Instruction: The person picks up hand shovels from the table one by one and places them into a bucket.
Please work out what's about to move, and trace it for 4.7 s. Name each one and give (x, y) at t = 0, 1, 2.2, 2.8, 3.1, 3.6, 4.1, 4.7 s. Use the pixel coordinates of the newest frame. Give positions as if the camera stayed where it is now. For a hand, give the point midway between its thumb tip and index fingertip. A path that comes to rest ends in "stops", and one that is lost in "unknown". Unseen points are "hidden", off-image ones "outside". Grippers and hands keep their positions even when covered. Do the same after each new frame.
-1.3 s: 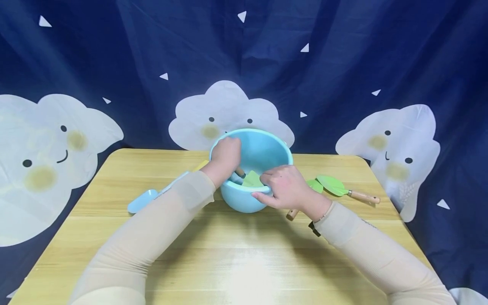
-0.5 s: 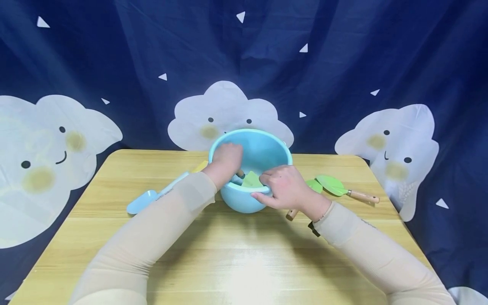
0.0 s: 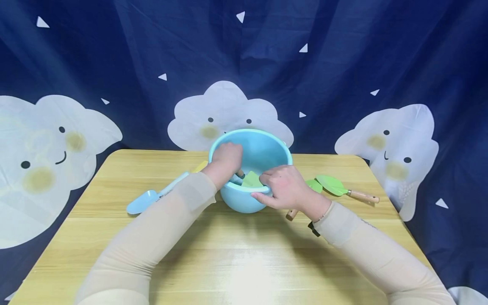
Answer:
light blue plastic shovel: (158, 195) (158, 195) (158, 195) (158, 195) (164, 191) (166, 189) (183, 177) (185, 177)
left hand: (238, 168) (226, 143) (184, 160) (182, 168) (182, 172) (182, 175) (184, 179) (182, 182)

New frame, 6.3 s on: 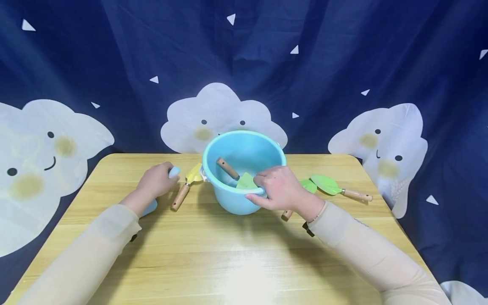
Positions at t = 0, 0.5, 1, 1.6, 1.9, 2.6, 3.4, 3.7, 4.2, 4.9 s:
light blue plastic shovel: (161, 191) (161, 187) (163, 184) (166, 181) (168, 179) (171, 176) (171, 169) (174, 164) (175, 151) (180, 133)
left hand: (172, 174) (172, 168) (171, 162) (171, 160) (171, 159) (171, 158) (167, 150) (168, 144) (168, 127) (175, 107)

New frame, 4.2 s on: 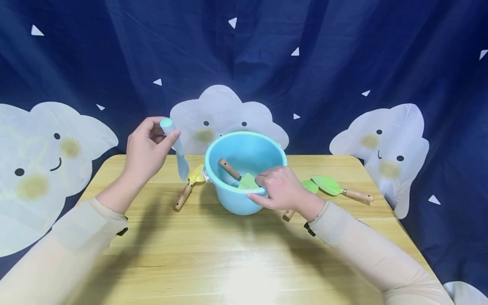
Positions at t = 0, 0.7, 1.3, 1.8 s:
light blue plastic shovel: (178, 151) (183, 133) (194, 122) (216, 124)
left hand: (171, 128) (178, 108) (191, 95) (212, 96)

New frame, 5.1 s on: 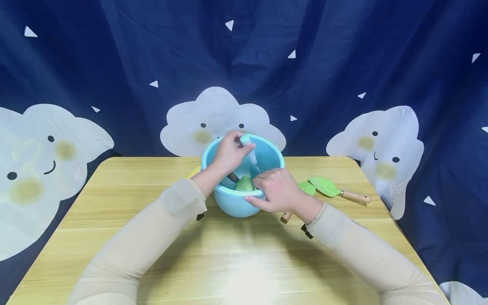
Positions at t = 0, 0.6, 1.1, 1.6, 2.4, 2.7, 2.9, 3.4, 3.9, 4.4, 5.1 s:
light blue plastic shovel: (253, 160) (250, 161) (250, 166) (247, 170) (244, 177) (244, 178) (244, 179) (245, 182) stops
left hand: (249, 141) (246, 143) (245, 151) (243, 161) (233, 176) (232, 178) stops

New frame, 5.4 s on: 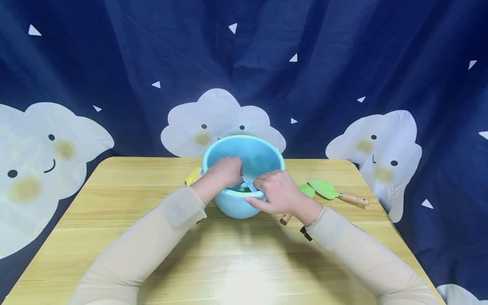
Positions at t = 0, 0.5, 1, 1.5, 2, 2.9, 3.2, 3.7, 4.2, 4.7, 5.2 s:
left hand: (235, 179) (244, 165) (243, 157) (222, 145) (197, 146) (182, 172) (181, 178) (182, 187) (182, 193) (181, 201) (179, 201)

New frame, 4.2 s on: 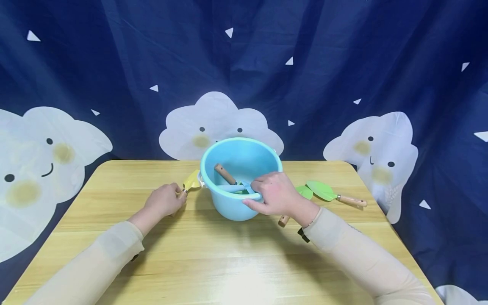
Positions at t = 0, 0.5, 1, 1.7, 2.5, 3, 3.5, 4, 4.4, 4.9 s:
left hand: (180, 196) (179, 203) (177, 204) (175, 204) (173, 198) (172, 195) (171, 189) (173, 182) (173, 176) (177, 172)

